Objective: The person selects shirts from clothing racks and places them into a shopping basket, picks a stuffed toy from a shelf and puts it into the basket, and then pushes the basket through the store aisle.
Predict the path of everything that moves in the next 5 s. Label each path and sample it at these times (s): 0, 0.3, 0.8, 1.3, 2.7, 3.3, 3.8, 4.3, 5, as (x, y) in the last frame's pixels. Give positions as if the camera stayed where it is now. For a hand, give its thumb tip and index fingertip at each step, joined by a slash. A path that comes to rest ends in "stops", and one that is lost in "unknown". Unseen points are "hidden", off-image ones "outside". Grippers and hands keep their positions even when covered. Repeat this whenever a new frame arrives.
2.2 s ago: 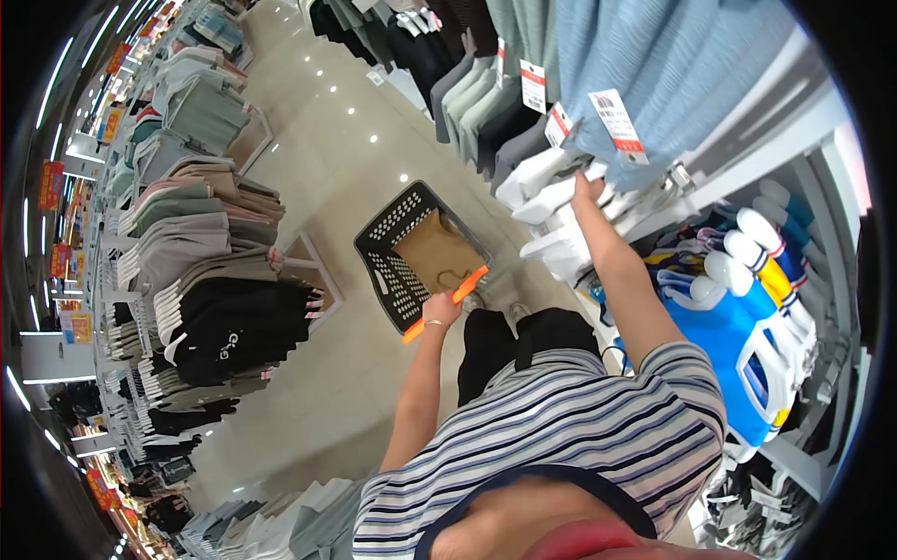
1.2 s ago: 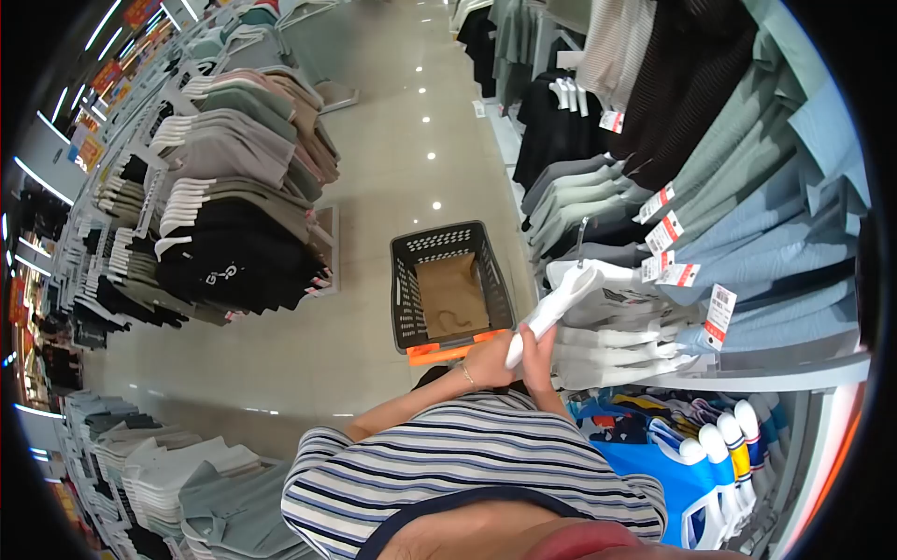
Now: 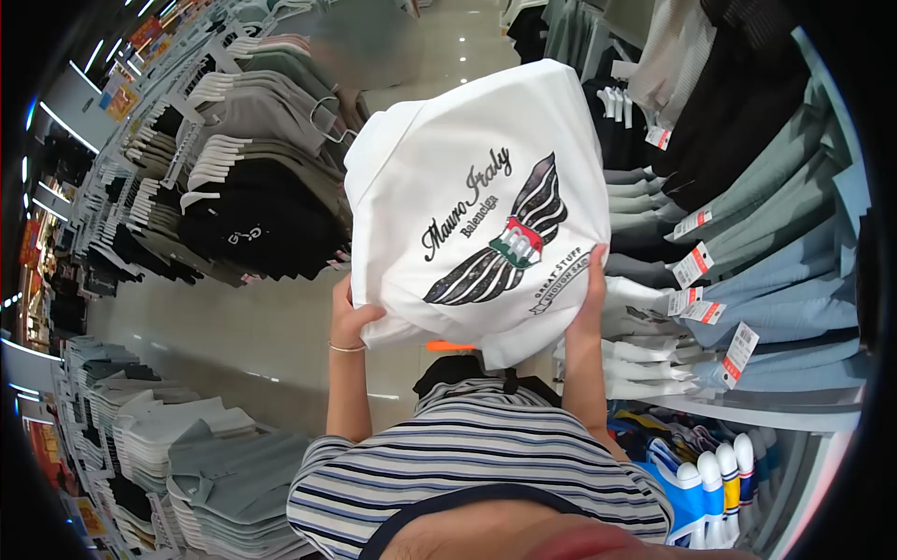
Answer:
black shopping basket with orange handle: (451, 342) (451, 342) (451, 342) (451, 342) (485, 256) stops
white shirt with wing print: (479, 217) (484, 218) (451, 234) (467, 282) (483, 267) (483, 267) (483, 267) hidden hidden
pale mint collared shirt: (634, 204) (634, 204) (634, 204) (634, 204) (612, 215) (617, 219) (588, 194) (498, 202) (448, 192)
left hand: (377, 314)/(384, 271) (380, 315)/(385, 269) (381, 300)/(372, 276) (443, 283)/(434, 274) (487, 330)/(481, 333) (489, 316)/(479, 320) (539, 270)/(533, 247) (441, 263)/(439, 243) (382, 245)/(365, 234)
right hand: (602, 245)/(569, 231) (627, 220)/(586, 182) (545, 254)/(548, 241) (570, 329)/(562, 331) (622, 219)/(628, 225) (651, 209)/(654, 210) (539, 231)/(544, 234) (572, 186)/(594, 172) (534, 209)/(530, 204)

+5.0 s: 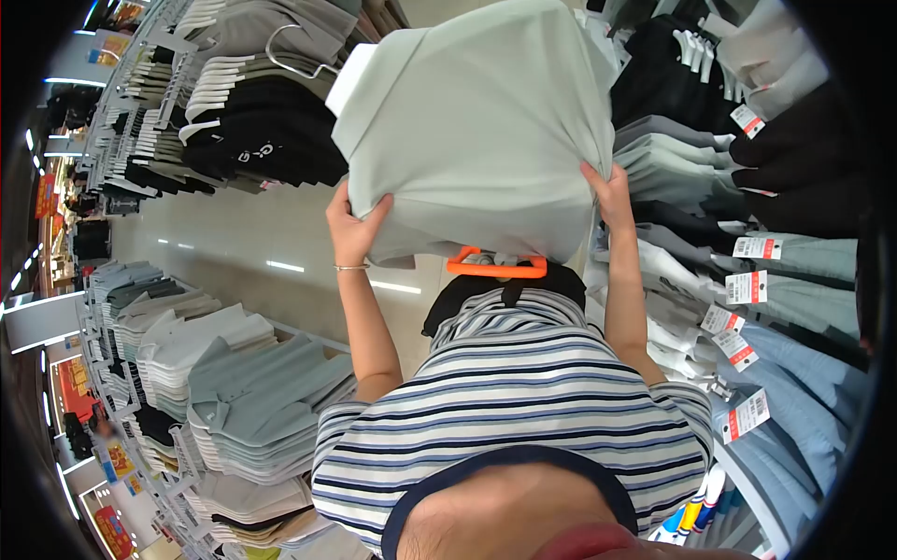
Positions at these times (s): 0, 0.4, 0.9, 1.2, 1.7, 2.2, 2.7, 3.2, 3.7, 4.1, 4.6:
black shopping basket with orange handle: (496, 259) (496, 259) (496, 259) (496, 259) (496, 259) (528, 192) (538, 163) (555, 130) (536, 72) (519, 29) outside
pale mint collared shirt: (476, 140) (464, 154) (457, 172) (490, 205) (520, 210) (517, 92) stops
left hand: (389, 196)/(370, 180) (373, 185)/(352, 175) (404, 191)/(390, 176) (444, 206)/(435, 192) (477, 219)/(468, 207) (520, 260)/(510, 264) (521, 238)/(512, 237) (510, 202)/(507, 202) (507, 148)/(504, 150) (512, 110)/(509, 113) (521, 82)/(519, 85)
right hand: (584, 165)/(581, 155) (568, 152)/(568, 146) (564, 207)/(559, 200) (592, 245)/(588, 241) (594, 259)/(589, 253) (570, 258)/(567, 254) (528, 259)/(524, 246) (524, 221)/(523, 211) (526, 167)/(520, 156) (532, 142)/(536, 119) (603, 142)/(618, 141)

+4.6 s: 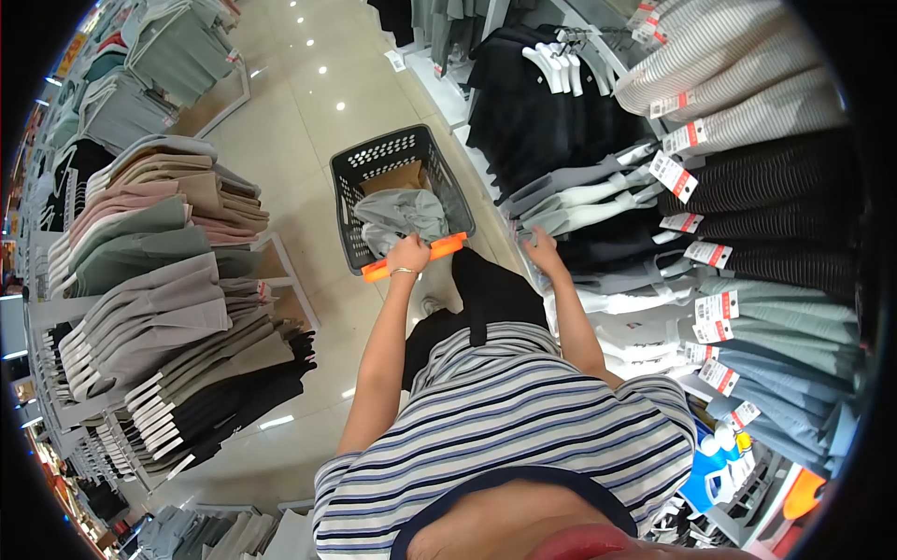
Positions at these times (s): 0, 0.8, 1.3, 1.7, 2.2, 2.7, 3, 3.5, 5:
black shopping basket with orange handle: (401, 199) (400, 101) (380, 94) (329, 31) (329, 31) hidden hidden hidden (362, 128)
black T-shirt: (530, 115) (526, 106) (511, 113) (433, 118) (404, 106) (397, 112) (406, 101) (418, 98) (379, 135)
left hand: (420, 242)/(417, 241) (403, 180)/(399, 185) (407, 175)/(401, 183) (421, 117)/(417, 117) (370, 91)/(380, 81) (327, 122)/(318, 107) (325, 131)/(316, 116) (331, 131)/(325, 115) (373, 180)/(372, 186)
right hand: (523, 242)/(533, 226) (532, 127)/(548, 124) (527, 115)/(531, 111) (433, 176)/(434, 143) (425, 164)/(428, 135) (498, 67)/(478, 58) (510, 55)/(491, 47) (500, 51)/(480, 46) (397, 206)/(392, 188)

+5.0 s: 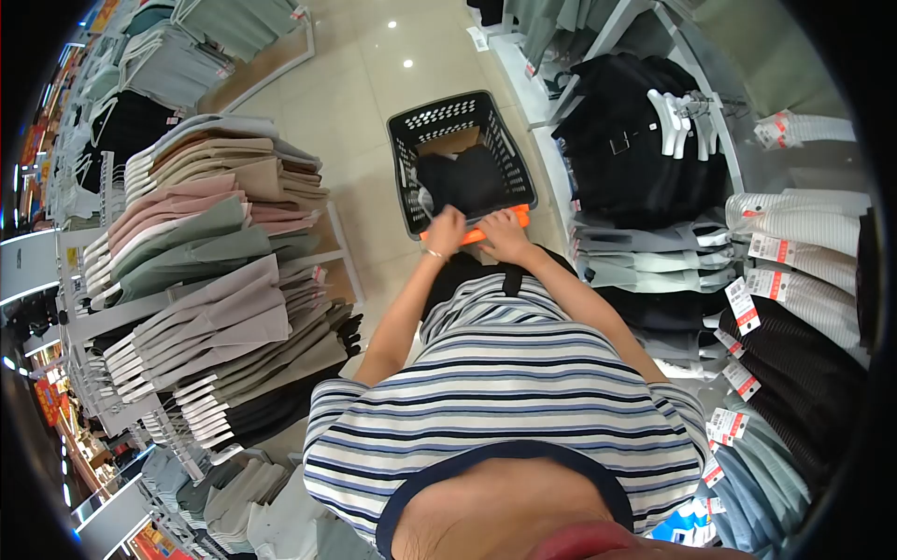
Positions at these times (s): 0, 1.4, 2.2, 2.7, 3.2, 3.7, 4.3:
black shopping basket with orange handle: (460, 164) (434, 70) (429, 23) (418, 5) (423, 1) outside outside
left hand: (459, 213)/(456, 217) (434, 120)/(428, 132) (414, 64)/(408, 75) (408, 40)/(402, 51) (408, 36)/(401, 47) outside outside
right hand: (480, 247)/(478, 227) (446, 142)/(441, 126) outside outside outside outside outside

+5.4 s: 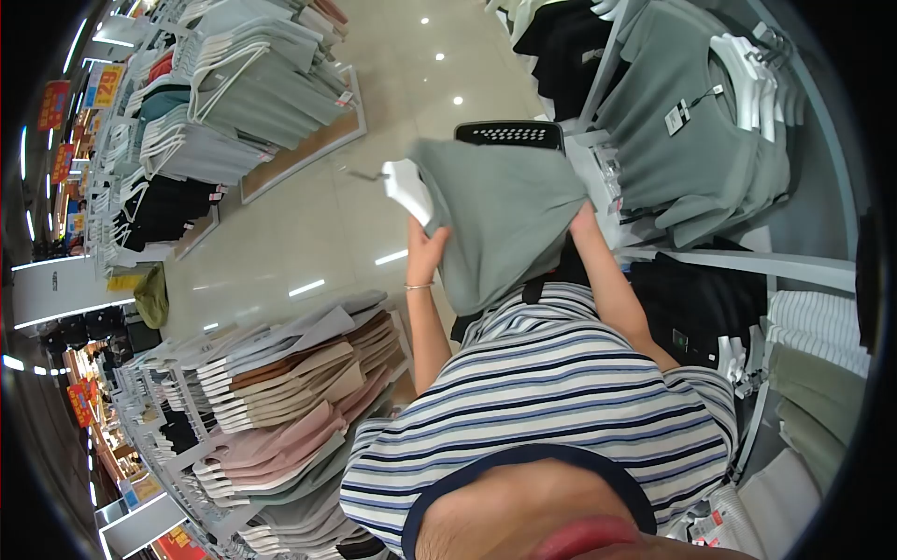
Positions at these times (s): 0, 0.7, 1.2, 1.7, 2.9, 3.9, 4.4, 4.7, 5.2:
black shopping basket with orange handle: (510, 144) (510, 144) (514, 187) (514, 172) (491, 93) (455, 46) (461, 28) (462, 16) (455, 5)
gray-green T-shirt: (498, 217) (498, 203) (470, 141) stops
left hand: (446, 230)/(429, 207) (491, 213)/(481, 198) (503, 250)/(499, 248) (504, 240)/(505, 239) (507, 153)/(503, 149) (480, 89)/(482, 87) (475, 84)/(477, 83) (472, 74)/(474, 75) (469, 59)/(468, 61)
right hand: (567, 176)/(551, 170) (516, 235)/(514, 235) (522, 279)/(512, 265) (521, 261)/(512, 242) (520, 157)/(511, 136) (493, 94)/(483, 80) (487, 71)/(471, 56) (484, 63)/(470, 51) (477, 53)/(463, 40)

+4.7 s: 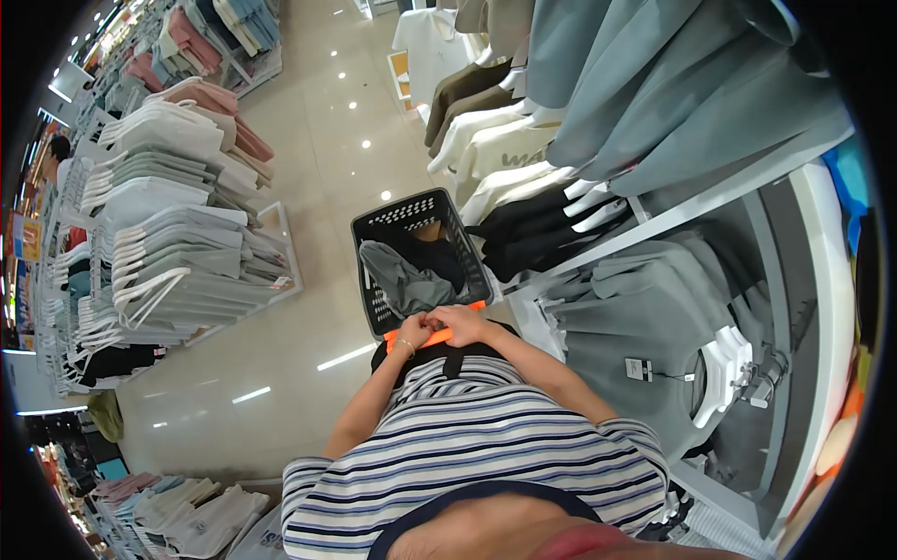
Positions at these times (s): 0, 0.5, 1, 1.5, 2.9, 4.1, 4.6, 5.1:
black shopping basket with orange handle: (419, 263) (412, 250) (395, 223) (385, 192) (387, 193) (372, 240) (389, 217) (396, 197)
left hand: (430, 325)/(431, 322) (427, 314)/(425, 311) (409, 277)/(405, 276) (392, 235)/(389, 236) (388, 231)/(381, 235) (337, 289)/(333, 290) (362, 278)/(357, 283) (390, 252)/(384, 264)
right hand: (448, 339)/(431, 322) (440, 326)/(423, 307) (414, 290)/(401, 269) (396, 253)/(386, 228) (399, 250)/(403, 242) (333, 312)/(340, 299) (361, 300)/(367, 282) (466, 195)/(496, 190)

